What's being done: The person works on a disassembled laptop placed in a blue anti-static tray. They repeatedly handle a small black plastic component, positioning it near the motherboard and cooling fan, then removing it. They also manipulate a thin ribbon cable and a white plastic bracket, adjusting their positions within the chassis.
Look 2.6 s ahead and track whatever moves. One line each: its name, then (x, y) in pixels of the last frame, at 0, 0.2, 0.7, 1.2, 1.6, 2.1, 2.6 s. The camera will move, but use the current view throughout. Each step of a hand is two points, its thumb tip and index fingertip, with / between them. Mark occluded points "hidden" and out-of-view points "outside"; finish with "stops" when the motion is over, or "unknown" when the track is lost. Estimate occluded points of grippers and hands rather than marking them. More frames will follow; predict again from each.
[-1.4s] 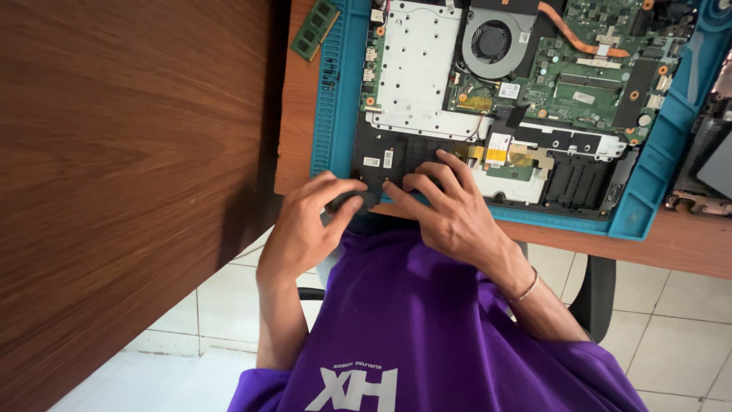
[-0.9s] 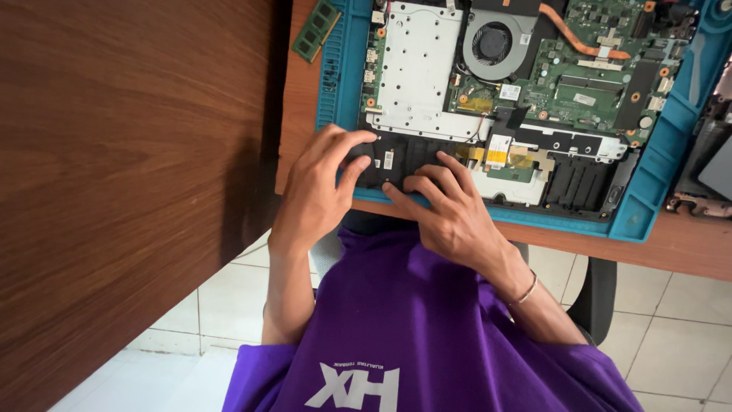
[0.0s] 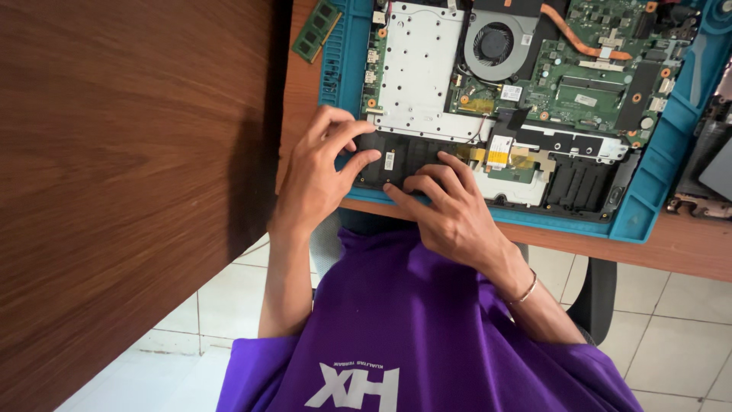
small black plastic speaker module: (349, 157) (352, 158) (358, 156) (365, 156) stops
left hand: (379, 156)/(373, 126) (366, 156)/(368, 129) (362, 158)/(369, 126) (369, 184)/(374, 123) (366, 179)/(370, 124) (362, 173)/(368, 127) (359, 175)/(368, 129)

